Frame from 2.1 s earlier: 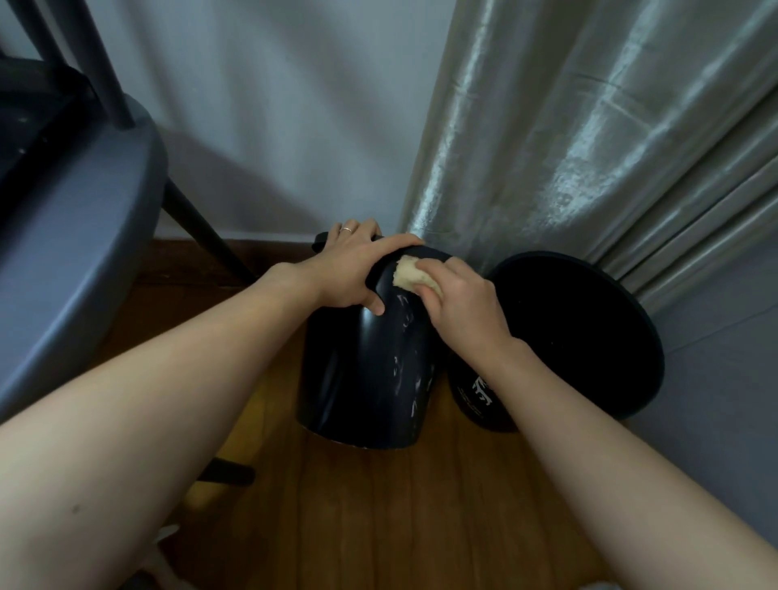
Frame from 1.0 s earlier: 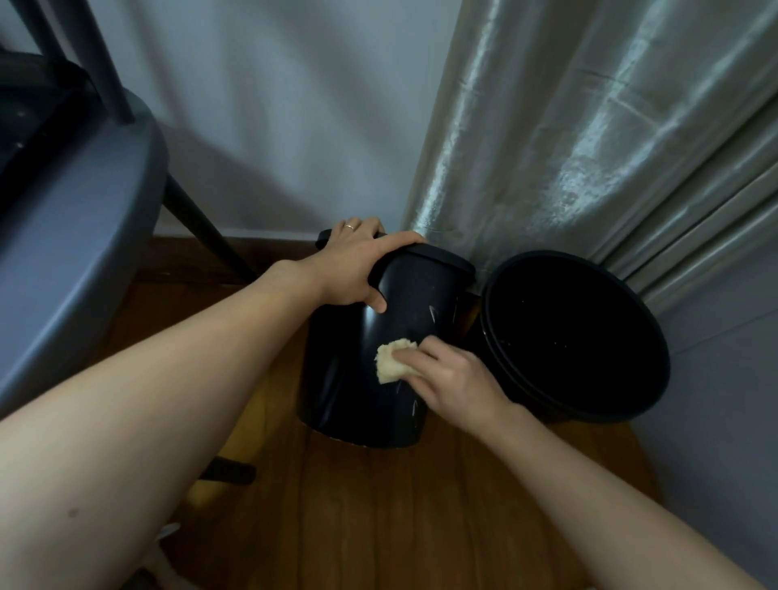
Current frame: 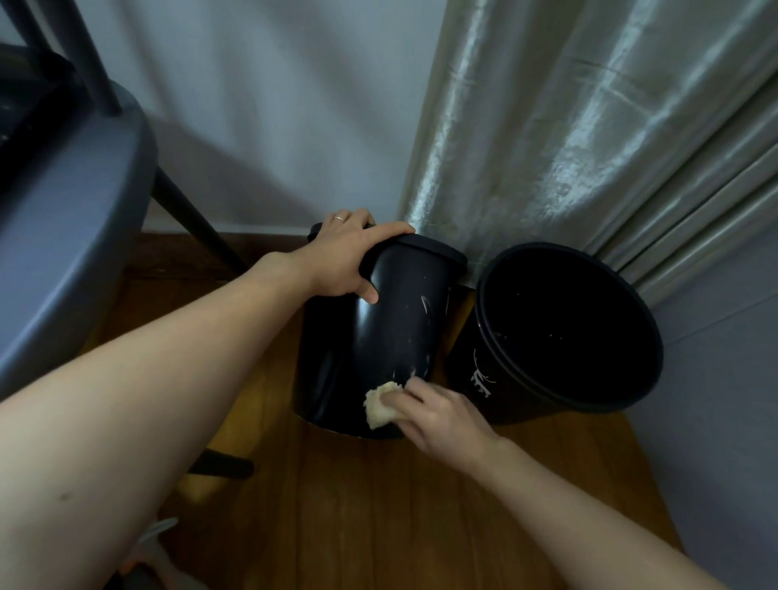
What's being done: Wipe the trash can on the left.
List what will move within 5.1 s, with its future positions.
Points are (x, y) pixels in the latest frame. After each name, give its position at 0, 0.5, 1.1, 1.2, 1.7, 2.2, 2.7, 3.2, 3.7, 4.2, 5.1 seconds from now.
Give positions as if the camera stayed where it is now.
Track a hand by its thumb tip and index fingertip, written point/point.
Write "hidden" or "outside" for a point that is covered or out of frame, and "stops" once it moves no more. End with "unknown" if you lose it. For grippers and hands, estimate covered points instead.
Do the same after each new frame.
beige cleaning cloth: (383, 405) (372, 426) (376, 414) (380, 419) (388, 332) (398, 291) (398, 272) (416, 271) (410, 280) (406, 312) (393, 346)
right hand: (395, 416)/(385, 397) (384, 437)/(373, 420) (384, 429)/(376, 408) (387, 432)/(379, 413) (395, 348)/(394, 324) (407, 308)/(405, 281) (399, 284)/(404, 257) (419, 282)/(421, 257) (413, 292)/(412, 267) (406, 325)/(406, 298) (403, 358)/(396, 335)

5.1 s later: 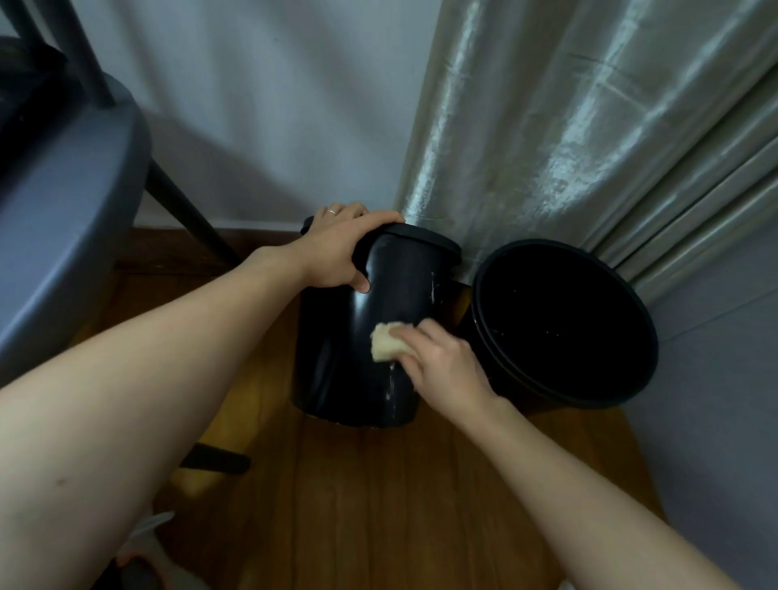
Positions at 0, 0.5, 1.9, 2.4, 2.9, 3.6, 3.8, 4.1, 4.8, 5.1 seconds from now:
beige cleaning cloth: (389, 342) (381, 361) (370, 405) (376, 403) (367, 403) (373, 402) (368, 405) (382, 344) (370, 404) (379, 350)
right hand: (399, 354)/(392, 331) (393, 378)/(385, 352) (380, 416)/(373, 394) (383, 415)/(377, 396) (373, 414)/(368, 394) (378, 416)/(373, 390) (374, 417)/(370, 398) (389, 360)/(387, 332) (382, 412)/(374, 393) (386, 367)/(384, 341)

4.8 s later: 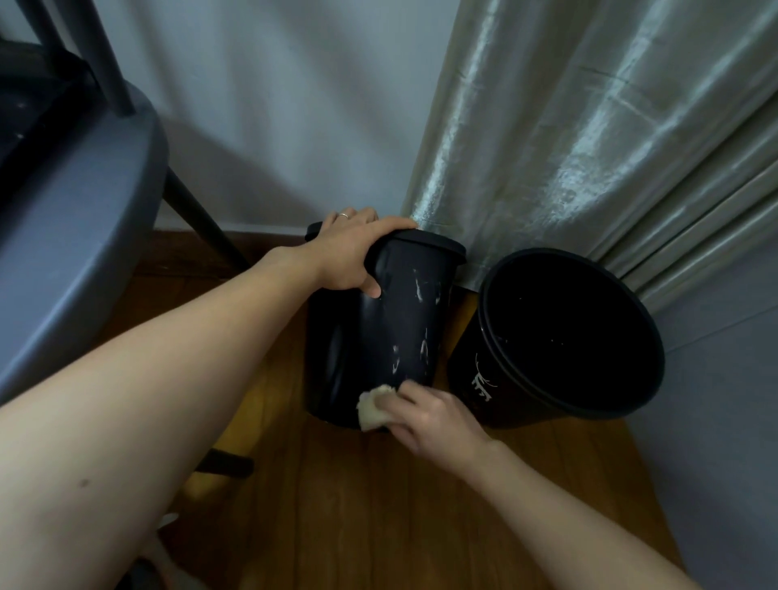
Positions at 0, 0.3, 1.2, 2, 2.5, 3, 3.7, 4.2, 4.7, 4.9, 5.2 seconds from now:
beige cleaning cloth: (376, 409) (385, 356) (380, 363) (415, 273) (411, 289) (403, 320) (388, 384) (378, 433) (435, 272) (426, 275) (421, 292)
right hand: (388, 417)/(380, 399) (392, 372)/(390, 347) (393, 374)/(384, 354) (419, 285)/(422, 261) (414, 304)/(418, 282) (408, 335)/(408, 311) (397, 399)/(394, 377) (390, 446)/(382, 427) (431, 280)/(449, 272) (421, 286)/(431, 276) (423, 313)/(418, 279)

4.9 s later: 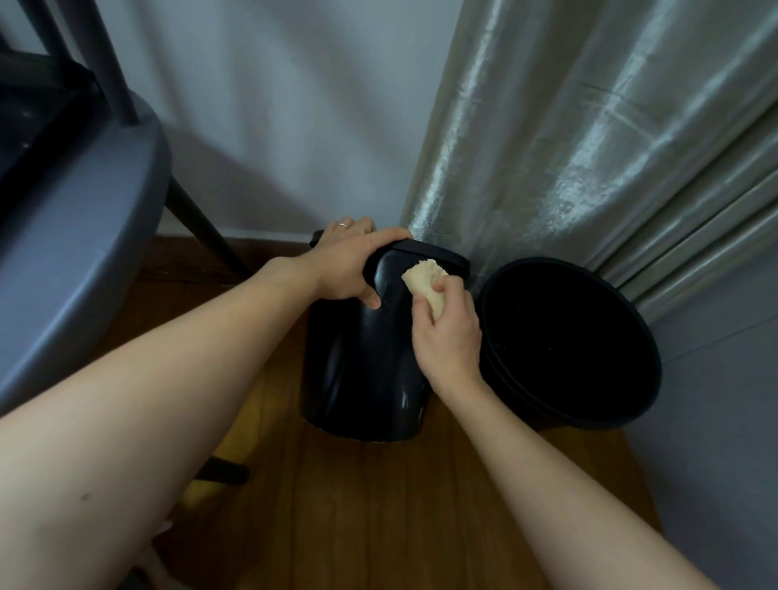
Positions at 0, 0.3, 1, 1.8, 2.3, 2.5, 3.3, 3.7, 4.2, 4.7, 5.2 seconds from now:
beige cleaning cloth: (424, 283) (420, 301) (439, 296) (449, 303) (424, 295) (418, 282) (414, 283) (438, 281) (428, 287) (424, 282) (413, 278)
left hand: (382, 302)/(408, 230) (379, 302)/(405, 227) (379, 300)/(405, 228) (383, 302)/(409, 230) (384, 303)/(410, 230) (385, 304)/(411, 229) (385, 305)/(413, 231) (384, 304)/(412, 233) (402, 308)/(422, 234) (393, 303)/(423, 238) (387, 305)/(420, 233)
right hand: (419, 295)/(430, 285) (422, 321)/(417, 288) (437, 323)/(445, 294) (450, 311)/(449, 303) (427, 302)/(431, 281) (422, 285)/(435, 279) (425, 294)/(429, 268) (447, 292)/(446, 274) (433, 293)/(436, 274) (430, 288)/(433, 269) (418, 284)/(422, 265)

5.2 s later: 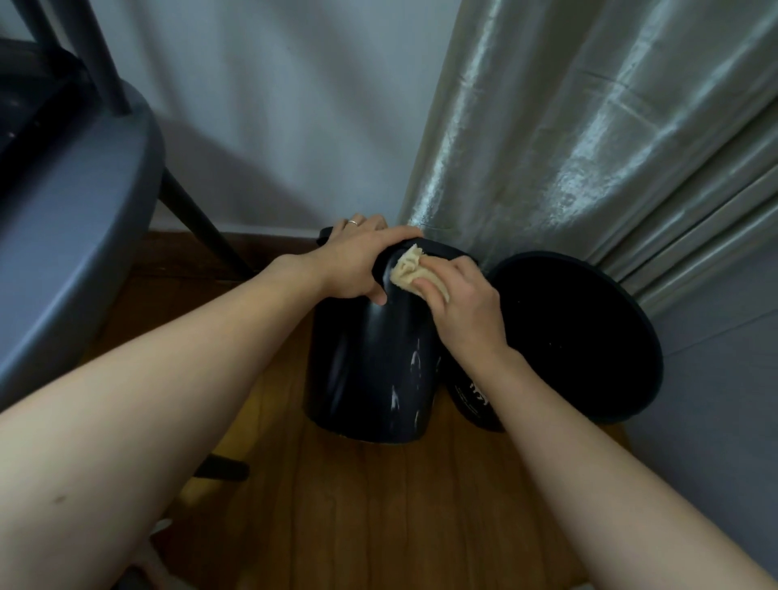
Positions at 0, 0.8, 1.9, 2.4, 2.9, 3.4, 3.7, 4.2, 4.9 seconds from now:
beige cleaning cloth: (413, 273) (403, 320) (391, 420) (387, 428) (389, 410) (384, 426) (383, 421) (374, 423) (396, 299)
left hand: (387, 300)/(420, 227) (379, 305)/(413, 237) (375, 302)/(412, 236) (374, 290)/(411, 225) (376, 287)/(410, 222) (370, 287)/(405, 222) (389, 299)/(419, 218) (377, 301)/(408, 226) (380, 304)/(413, 229)
right hand: (418, 279)/(422, 259) (408, 331)/(407, 308) (398, 424)/(395, 409) (395, 430)/(391, 417) (397, 413)/(393, 392) (391, 430)/(388, 414) (390, 426)/(388, 406) (385, 425)/(380, 412) (399, 306)/(403, 283)

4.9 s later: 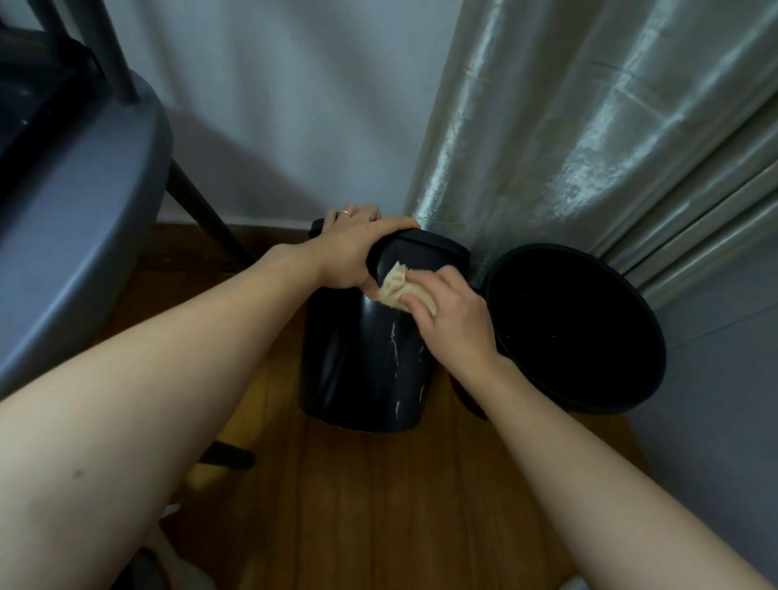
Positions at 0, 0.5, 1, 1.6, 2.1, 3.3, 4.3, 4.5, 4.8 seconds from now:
beige cleaning cloth: (400, 290) (405, 275) (418, 268) (413, 281) (413, 282) (402, 349) (393, 376) stops
left hand: (384, 294)/(417, 220) (384, 298)/(422, 221) (384, 299)/(423, 222) (382, 297)/(421, 221) (384, 297)/(421, 222) (381, 297)/(418, 222) (382, 287)/(402, 223) (392, 285)/(413, 221) (388, 280)/(416, 214)
right hand: (403, 297)/(407, 274) (410, 277)/(413, 258) (422, 272)/(424, 254) (418, 288)/(418, 265) (417, 288)/(422, 267) (407, 353)/(407, 335) (398, 381)/(398, 361) (400, 379)/(402, 359) (402, 377)/(404, 357)

